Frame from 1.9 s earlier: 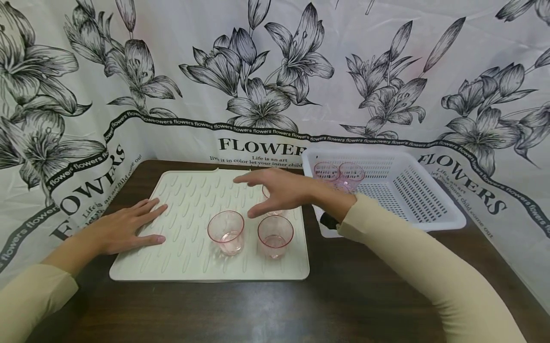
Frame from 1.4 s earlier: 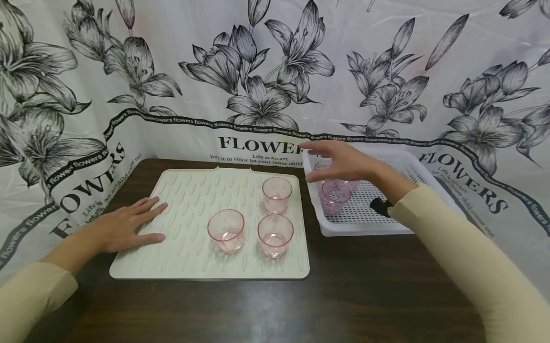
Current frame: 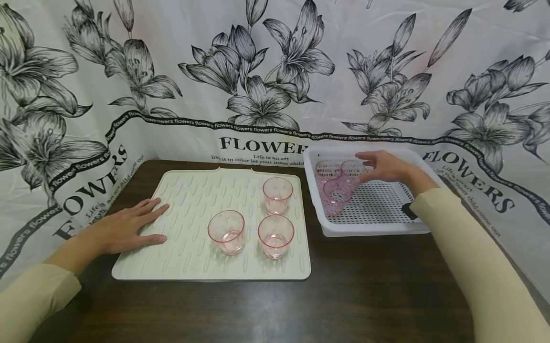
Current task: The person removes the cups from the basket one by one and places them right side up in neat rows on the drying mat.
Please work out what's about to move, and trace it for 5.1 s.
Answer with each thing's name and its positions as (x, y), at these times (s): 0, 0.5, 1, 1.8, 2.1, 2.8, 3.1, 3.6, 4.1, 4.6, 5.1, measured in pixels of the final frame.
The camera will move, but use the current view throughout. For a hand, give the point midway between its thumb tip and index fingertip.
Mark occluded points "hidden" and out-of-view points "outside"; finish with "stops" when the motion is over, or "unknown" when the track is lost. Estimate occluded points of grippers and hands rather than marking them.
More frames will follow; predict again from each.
clear pink cup: (352, 174) (352, 174) (353, 174) (356, 172) (359, 164) (328, 148) (306, 150) (264, 162) (239, 179) (234, 189) (234, 193)
right hand: (350, 167) (348, 170) (348, 171) (352, 168) (354, 157) (322, 139) (299, 141) (254, 154) (228, 171) (223, 182) (222, 186)

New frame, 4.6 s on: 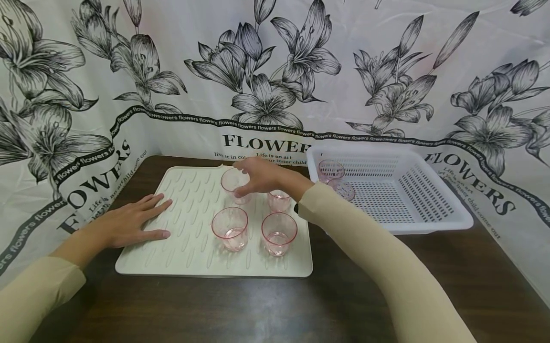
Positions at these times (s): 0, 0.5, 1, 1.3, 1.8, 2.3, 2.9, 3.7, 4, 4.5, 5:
clear pink cup: (343, 191) (343, 191) (343, 191) (343, 191) (343, 191) (343, 191) (339, 195) (338, 194) (338, 193) (342, 179) (333, 160)
right hand: (227, 179) (226, 183) (249, 158) (289, 157) (332, 179) (340, 189) (337, 191) (333, 192) (332, 190) (339, 175) (329, 152)

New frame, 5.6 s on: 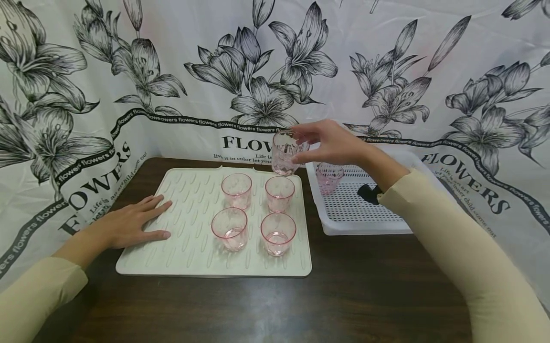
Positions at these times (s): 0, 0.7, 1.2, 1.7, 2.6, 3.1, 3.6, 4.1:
clear pink cup: (289, 152) (230, 169) (198, 193) (184, 220) (188, 227) stops
right hand: (285, 143) (222, 162) (190, 187) (174, 216) (179, 221) (178, 219) (179, 215) (220, 173)

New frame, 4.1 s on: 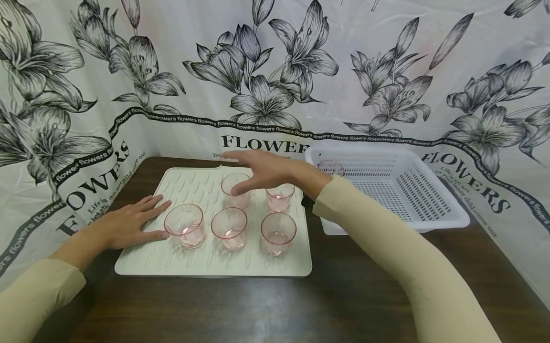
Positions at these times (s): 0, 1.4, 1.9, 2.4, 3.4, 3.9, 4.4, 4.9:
clear pink cup: (330, 170) (330, 170) (329, 175) (330, 174) (321, 151) (288, 147) (244, 152) (209, 167)
right hand: (219, 173) (322, 168) (324, 170) (324, 170) (315, 143) (280, 137) (234, 142) (198, 160)

